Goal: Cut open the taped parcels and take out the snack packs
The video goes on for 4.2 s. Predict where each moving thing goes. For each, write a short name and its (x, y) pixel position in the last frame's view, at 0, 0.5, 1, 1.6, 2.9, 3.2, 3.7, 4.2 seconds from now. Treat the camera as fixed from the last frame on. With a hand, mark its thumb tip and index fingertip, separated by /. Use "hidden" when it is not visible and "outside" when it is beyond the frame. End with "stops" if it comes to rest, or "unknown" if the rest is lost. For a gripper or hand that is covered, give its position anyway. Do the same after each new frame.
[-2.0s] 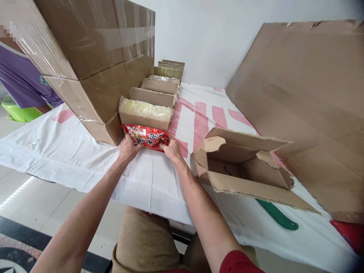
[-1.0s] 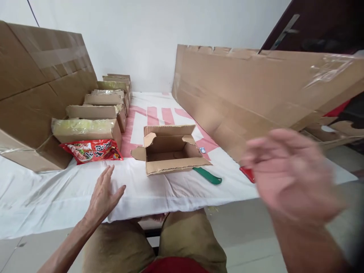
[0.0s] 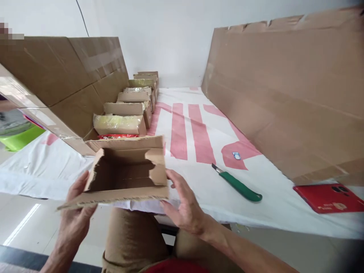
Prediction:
small cardboard box with yellow tape: (126, 173) (107, 163) (107, 158) (109, 156) (106, 156) (107, 152) stops
right hand: (164, 200)/(167, 170) (139, 192)/(138, 167) (141, 187)/(138, 164) (141, 187)/(136, 168) (132, 185)/(137, 162) (131, 185)/(135, 160) (133, 189)/(135, 164) (136, 185)/(135, 167)

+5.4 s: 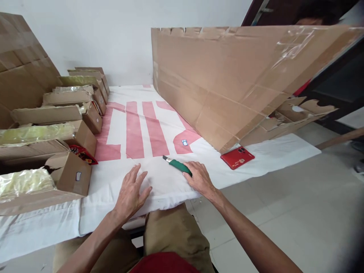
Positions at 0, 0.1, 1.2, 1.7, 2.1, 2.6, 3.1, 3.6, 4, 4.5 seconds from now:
green utility knife: (179, 165) (179, 165) (179, 165) (179, 165) (179, 165) (179, 165) (177, 165) (168, 150) (188, 149) (201, 156)
left hand: (147, 185)/(146, 174) (152, 183)/(151, 172) (147, 198)/(154, 190) (146, 198)/(154, 190) (148, 198)/(155, 190) (148, 198)/(155, 190) (147, 198)/(154, 190) (146, 199)/(153, 193) (146, 198)/(152, 194) (148, 199)/(151, 197)
right hand: (185, 172)/(181, 165) (183, 173)/(179, 166) (189, 141)/(187, 143) (187, 141)/(188, 142) (185, 141)/(184, 138) (190, 136)/(187, 134) (182, 173)/(178, 167) (173, 155)/(172, 149) (191, 157)/(190, 150) (187, 158)/(189, 152)

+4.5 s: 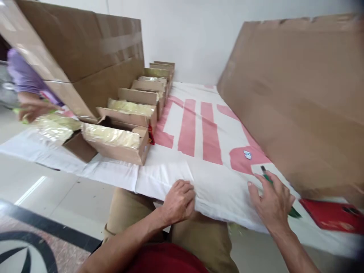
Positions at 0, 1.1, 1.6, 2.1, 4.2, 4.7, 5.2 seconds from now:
small cardboard box with yellow tape: (118, 138) (118, 138) (118, 138) (118, 138) (142, 115) stops
green utility knife: (276, 190) hidden hidden (284, 192) stops
cardboard parcel with yellow tape: (65, 135) (65, 135) (27, 173) (162, 185) (212, 177) (206, 173) (185, 175)
left hand: (193, 200)/(196, 200) (30, 128)/(37, 131) unknown
right hand: (250, 182)/(253, 176) (91, 177)/(88, 155) (72, 211)/(73, 179) (197, 221)/(202, 197) (225, 195)/(229, 192) (222, 195)/(227, 190) (261, 192)/(263, 184)

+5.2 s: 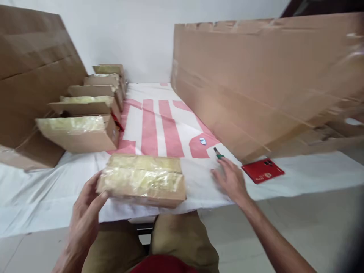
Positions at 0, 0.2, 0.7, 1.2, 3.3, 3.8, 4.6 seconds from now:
green utility knife: (222, 161) (218, 158) (193, 165) (124, 170) (214, 169) (210, 182) hidden
cardboard parcel with yellow tape: (144, 180) (147, 181) (147, 180) (141, 186) hidden (141, 192) (141, 191)
left hand: (104, 189)/(99, 172) (104, 173)/(102, 156) (118, 178)/(121, 163) (115, 180)/(116, 158) unknown
right hand: (213, 170)/(214, 162) (218, 161)/(218, 156) (192, 156)/(187, 153) (137, 170)/(135, 169) (214, 171)/(212, 165) (191, 216)/(180, 211) (179, 182)/(183, 186)

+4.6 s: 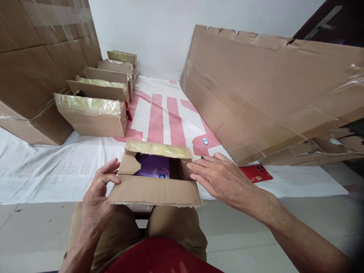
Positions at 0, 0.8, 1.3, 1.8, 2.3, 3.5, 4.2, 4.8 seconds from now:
cardboard parcel with yellow tape: (156, 174) (162, 171) (167, 165) (164, 171) (161, 174) (164, 175) (166, 159) (172, 130)
purple tissue pack: (154, 167) (154, 167) (154, 167) (154, 167) (150, 166) (148, 166) (248, 136) (252, 169)
left hand: (124, 183)/(119, 184) (113, 182)/(119, 188) (155, 175)/(167, 180) (138, 168)/(143, 163) (130, 168)/(135, 150) (127, 169)/(124, 146) (136, 151)/(133, 141) (141, 162)/(124, 141)
right hand: (192, 170)/(193, 175) (181, 156)/(183, 155) (193, 149)/(191, 149) (200, 150)/(198, 149) (173, 162)/(171, 166) (164, 161)/(163, 162) (278, 137)/(274, 144) (265, 166)/(264, 175)

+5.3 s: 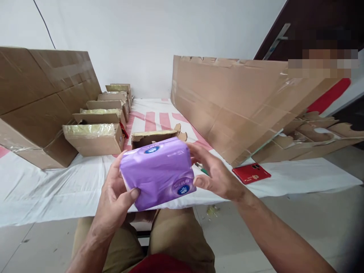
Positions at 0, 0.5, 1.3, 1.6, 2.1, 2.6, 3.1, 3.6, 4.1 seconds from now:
cardboard parcel with yellow tape: (156, 138) (156, 138) (156, 138) (156, 138) (156, 138) (156, 138) (156, 138) (152, 167) (150, 167)
purple tissue pack: (158, 173) (144, 148) (95, 153) stops
left hand: (141, 184)/(129, 150) (113, 175)/(101, 144) (85, 164)/(86, 157) (92, 165)/(90, 161) (89, 164)/(85, 161) unknown
right hand: (187, 176)/(179, 153) (157, 178)/(167, 133) (107, 165)/(110, 150) (111, 164)/(113, 153) (110, 167)/(111, 154) (114, 182)/(111, 174) (187, 158)/(189, 146) (193, 172)/(185, 161) (164, 161)/(166, 160)

